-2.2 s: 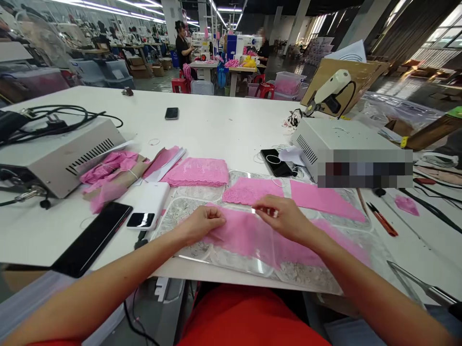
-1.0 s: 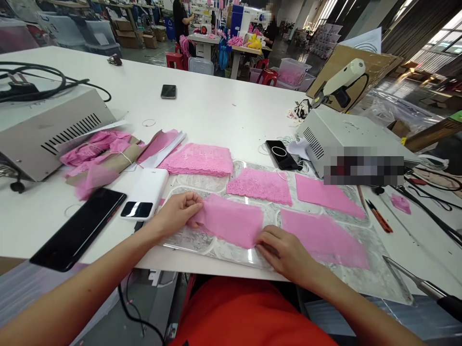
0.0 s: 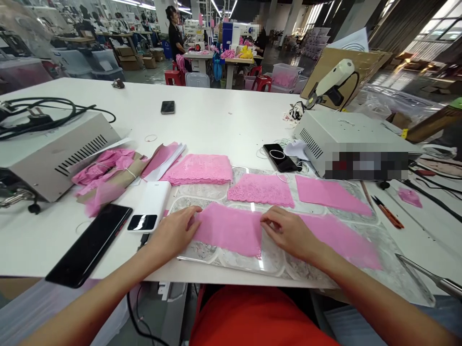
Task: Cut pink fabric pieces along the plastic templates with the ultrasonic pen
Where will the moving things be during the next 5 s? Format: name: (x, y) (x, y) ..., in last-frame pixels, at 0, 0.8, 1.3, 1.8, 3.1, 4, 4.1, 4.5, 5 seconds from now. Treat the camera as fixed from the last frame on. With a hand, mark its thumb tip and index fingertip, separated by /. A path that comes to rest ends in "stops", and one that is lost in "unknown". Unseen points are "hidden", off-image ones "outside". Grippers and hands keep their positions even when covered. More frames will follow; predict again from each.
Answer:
pink mesh fabric piece: (228, 229) (229, 227) (226, 214) stops
pink mesh fabric piece: (338, 240) (338, 240) (326, 230) (322, 232) (328, 234) (340, 236) (328, 234) (324, 236) (324, 236)
black ultrasonic pen: (448, 285) (448, 285) (448, 285) (448, 285) (448, 285) (448, 285) (448, 285) (448, 285) outside
left hand: (198, 219)/(201, 213) (200, 221)/(205, 211) (217, 238)/(227, 228) (310, 241)/(309, 243) (306, 233)/(303, 241) (344, 243)/(350, 248) (354, 249)/(366, 253) (358, 255)/(378, 255) (360, 258)/(373, 257)
right hand: (264, 224)/(262, 228) (263, 212)/(258, 214) (311, 244)/(303, 246) (381, 245)/(370, 238) (385, 250)/(380, 256) (398, 264)/(380, 256) (400, 268)/(377, 256) (435, 288)/(417, 279) outside

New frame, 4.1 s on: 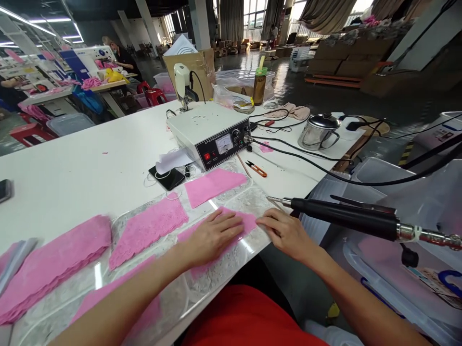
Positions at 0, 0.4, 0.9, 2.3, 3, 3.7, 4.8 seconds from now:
black ultrasonic pen: (345, 217) (345, 217) (347, 217) (346, 214) (295, 243) (245, 270) (220, 288)
left hand: (232, 237)/(244, 230) (240, 237)/(253, 224) (242, 238)/(252, 227) (243, 238)/(252, 228) (199, 269)/(207, 253) (199, 273)/(205, 255) (135, 336)/(155, 310)
right hand: (266, 223)/(256, 223) (283, 224)/(277, 223) (326, 203)/(324, 185) (306, 210)/(304, 204) (288, 244)/(284, 232) (218, 282)/(212, 270) (200, 303)/(195, 284)

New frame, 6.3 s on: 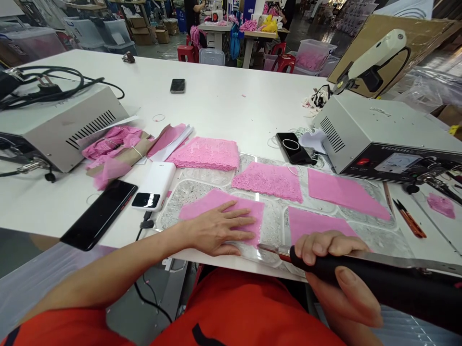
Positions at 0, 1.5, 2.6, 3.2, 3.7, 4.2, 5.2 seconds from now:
black ultrasonic pen: (383, 281) (243, 223) (219, 213) (213, 212) (213, 211) (211, 211) (352, 209)
left hand: (240, 255)/(252, 239) (202, 204)/(203, 202) (205, 200)/(204, 204) (205, 201)/(205, 204) (181, 207)/(188, 213) (178, 213)/(184, 220) (206, 214)/(220, 210)
right hand: (339, 267)/(335, 255) (216, 215)/(216, 203) (195, 207)/(193, 196) (189, 208)/(189, 196) (188, 207)/(189, 195) (187, 208)/(188, 197) (311, 197)/(314, 188)

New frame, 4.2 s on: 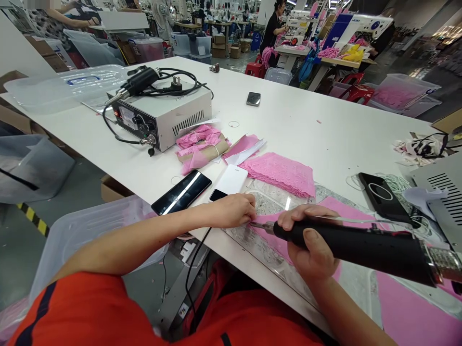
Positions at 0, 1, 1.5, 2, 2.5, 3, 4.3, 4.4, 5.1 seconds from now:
black ultrasonic pen: (357, 248) outside outside outside outside outside outside outside outside
left hand: (247, 218)/(252, 227) (276, 231)/(291, 232) (312, 270)/(328, 266) (316, 277)/(334, 272) (318, 278)/(333, 271) (318, 287)/(334, 278) (319, 305)/(335, 296) (319, 305)/(334, 296) (306, 299)/(319, 284)
right hand: (305, 227)/(309, 216) outside outside outside outside outside outside outside outside

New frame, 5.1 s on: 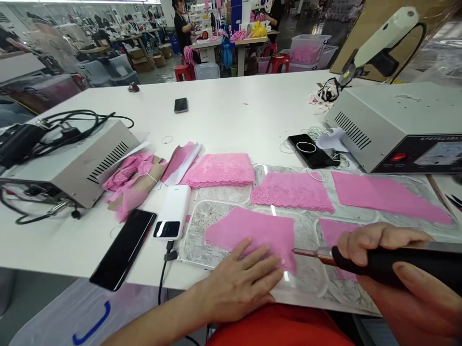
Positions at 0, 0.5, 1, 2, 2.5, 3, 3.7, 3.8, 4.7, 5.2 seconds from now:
black ultrasonic pen: (408, 267) (399, 219) (379, 214) (334, 198) (314, 194) (303, 193) (289, 194) (287, 196) (271, 206) (252, 215)
left hand: (270, 294)/(278, 270) (224, 255)/(233, 238) (223, 255)/(232, 238) (223, 258)/(229, 241) (222, 259)/(228, 242) (221, 261)/(226, 244) (219, 262)/(223, 246) (218, 263)/(223, 247) (214, 269)/(220, 252) (213, 269)/(217, 253)
right hand: (396, 257)/(391, 251) (339, 207)/(340, 202) (324, 204)/(327, 203) (291, 195)/(294, 190) (276, 192)/(280, 188) (268, 191)/(272, 186) (256, 193)/(259, 189) (254, 196)/(257, 192) (240, 206)/(244, 202) (223, 215)/(228, 210)

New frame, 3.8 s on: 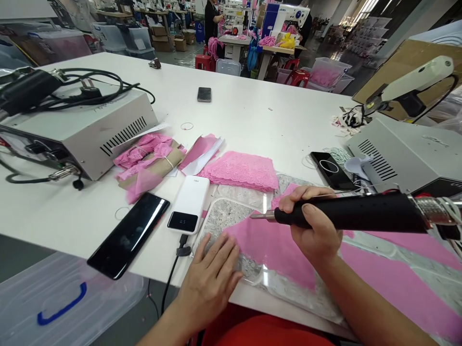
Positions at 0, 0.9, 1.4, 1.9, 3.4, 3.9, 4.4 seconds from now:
black ultrasonic pen: (350, 212) (334, 220) (319, 227) (310, 228) outside outside outside
left hand: (235, 267)/(243, 251) (230, 273)/(239, 256) (230, 273)/(236, 256) (231, 274)/(236, 257) (361, 287)/(364, 269) (368, 289)/(366, 269) (366, 289)/(365, 270)
right hand: (302, 205)/(306, 201) (287, 213)/(292, 210) (273, 220)/(277, 215) (262, 223)/(267, 219) outside outside outside

